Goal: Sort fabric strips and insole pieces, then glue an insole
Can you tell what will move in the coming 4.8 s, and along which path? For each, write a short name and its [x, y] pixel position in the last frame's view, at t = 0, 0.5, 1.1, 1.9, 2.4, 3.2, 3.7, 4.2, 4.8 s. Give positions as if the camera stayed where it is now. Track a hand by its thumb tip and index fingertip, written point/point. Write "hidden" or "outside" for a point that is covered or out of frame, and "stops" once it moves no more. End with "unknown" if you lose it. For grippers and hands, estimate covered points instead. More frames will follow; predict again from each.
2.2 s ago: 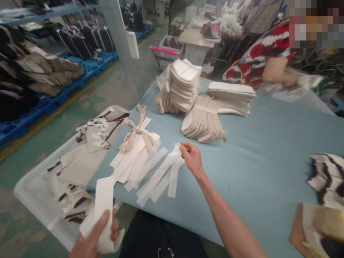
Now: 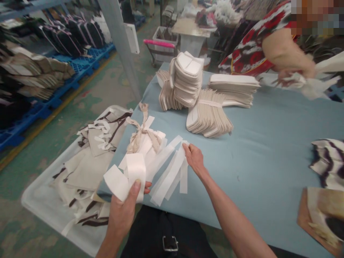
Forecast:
bunch of white fabric strips: [131, 179] [149, 175] [138, 170] [152, 172] [147, 173] [151, 171] [150, 168] [153, 173] [149, 179]
translucent white strip: hidden [161, 167] [169, 171] hidden hidden hidden hidden hidden hidden
translucent white strips: hidden hidden hidden [168, 163] [167, 161] [175, 164] hidden hidden hidden
translucent white strips: hidden hidden hidden hidden hidden hidden [174, 165] [177, 156] [182, 149]
left hand: [142, 180]/[146, 184] [155, 180]/[158, 188] [148, 176]/[151, 179] [158, 177]/[155, 169] [154, 178]/[152, 168] [155, 170]/[153, 160] [157, 174]/[160, 171] [160, 179]/[163, 180] [156, 185]/[157, 184]
right hand: [185, 143]/[188, 150] [159, 165]/[166, 177] [180, 151]/[180, 157] [161, 167]/[166, 175] [161, 160]/[168, 170] [195, 152]/[199, 154] [168, 166]/[170, 178] [170, 160]/[174, 171] [169, 162]/[171, 176]

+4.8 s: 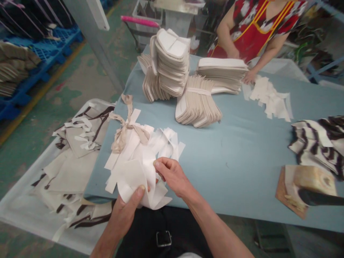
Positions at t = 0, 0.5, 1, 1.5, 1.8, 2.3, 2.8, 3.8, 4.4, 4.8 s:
bunch of white fabric strips: [134, 181] [131, 182] [132, 178] [133, 174] [120, 170] [138, 172] [150, 174] [143, 171] [135, 159] [154, 166]
translucent white strips: [149, 168] [156, 160] [162, 160] hidden hidden hidden hidden hidden hidden hidden
translucent white strips: hidden hidden hidden [154, 170] [163, 158] [162, 165] hidden hidden hidden hidden
narrow translucent white strip: hidden hidden hidden [180, 151] [180, 151] [186, 146] [190, 142] stops
translucent white strips: hidden hidden hidden hidden hidden hidden [165, 165] [167, 159] [169, 158] hidden
right hand: [152, 161]/[156, 176] [149, 164]/[158, 172] [172, 146]/[178, 152] [156, 159]/[160, 170] [165, 152]/[171, 159] [166, 159]/[168, 168] [152, 170]/[159, 176] [162, 150]/[161, 155] [177, 153]/[177, 160] [169, 150]/[169, 161]

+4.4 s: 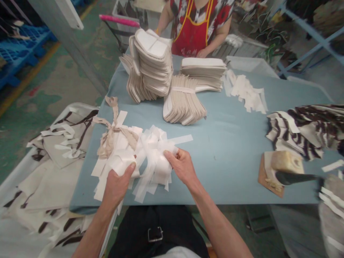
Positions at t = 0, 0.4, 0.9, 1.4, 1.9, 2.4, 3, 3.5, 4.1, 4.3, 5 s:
bunch of white fabric strips: [123, 162] [142, 167] [135, 164] [131, 167] [109, 179] [124, 176] [135, 175] [134, 176] [123, 174] [119, 171] [117, 156]
translucent white strips: hidden hidden hidden [152, 159] [146, 164] hidden hidden hidden hidden hidden hidden
translucent white strips: hidden hidden hidden hidden hidden hidden [153, 162] [153, 159] [147, 164] [147, 161] [160, 149]
left hand: [137, 163]/[135, 158] [153, 171]/[152, 163] [148, 171]/[146, 172] [144, 174]/[141, 179] [124, 176]/[129, 175] [139, 183]/[141, 181] [145, 180]/[144, 184] [145, 183]/[146, 183] [136, 176]/[136, 177] [134, 175]/[135, 175] [134, 165]/[133, 159]
right hand: [165, 151]/[166, 159] [155, 150]/[157, 160] [162, 147]/[165, 164] [147, 156]/[152, 162] [146, 147]/[160, 157] [146, 159]/[148, 166] [142, 169]/[149, 175] [145, 160]/[149, 165] [153, 159]/[157, 168] [154, 160]/[156, 164] [163, 132]/[178, 141]

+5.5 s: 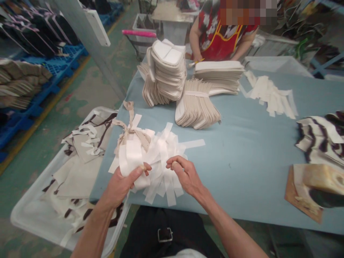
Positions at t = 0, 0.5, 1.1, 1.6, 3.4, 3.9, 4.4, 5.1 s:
bunch of white fabric strips: [132, 158] [145, 170] [138, 171] [133, 163] hidden hidden [159, 165] [170, 186]
translucent white strips: hidden [150, 159] [161, 160] [164, 158] hidden hidden hidden hidden
left hand: [145, 166]/[148, 168] [159, 182]/[157, 181] [153, 176]/[151, 175] [149, 166]/[150, 164] unknown
right hand: [169, 164]/[165, 167] [146, 170]/[156, 177] [154, 166]/[159, 170] [166, 159]/[170, 170] [195, 147]/[194, 139] unknown

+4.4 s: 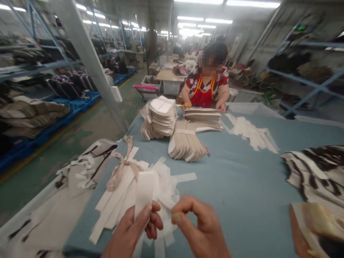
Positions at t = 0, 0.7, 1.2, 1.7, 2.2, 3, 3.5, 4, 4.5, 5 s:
bunch of white fabric strips: [144, 196] [151, 220] [139, 219] [96, 211] [133, 211] [129, 212] [117, 201] [129, 197] [129, 192] [118, 192]
translucent white strips: hidden hidden hidden hidden hidden hidden hidden [143, 186] [152, 185] [153, 186]
left hand: [151, 207]/[157, 215] [160, 231]/[166, 246] [148, 221]/[155, 235] [111, 212]/[121, 220] [140, 219]/[147, 232] [133, 216]/[137, 222] [121, 206]/[129, 208] [130, 205]/[134, 212] [130, 201]/[137, 203] [122, 199]/[126, 208]
right hand: [168, 212]/[175, 223] [156, 214]/[163, 231] unknown

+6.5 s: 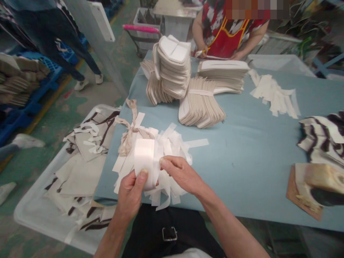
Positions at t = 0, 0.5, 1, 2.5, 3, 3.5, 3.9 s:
bunch of white fabric strips: [145, 159] [141, 160] [133, 158] [146, 164] [134, 163] [148, 169] [143, 169]
translucent white strips: [156, 162] [160, 158] [166, 154] hidden hidden hidden hidden
translucent white strips: hidden hidden hidden [160, 156] [167, 153] hidden hidden
left hand: [145, 172]/[152, 177] [141, 168]/[145, 163] [135, 166]/[142, 168] [145, 176]/[152, 183] [135, 173]/[142, 185] [147, 176]/[151, 192] [144, 177]/[150, 179]
right hand: [160, 157]/[162, 170] [159, 158]/[162, 165] [172, 146]/[183, 159] [144, 169]/[154, 178] [170, 151]/[176, 160] [145, 171]/[149, 182] [151, 172]/[160, 180]

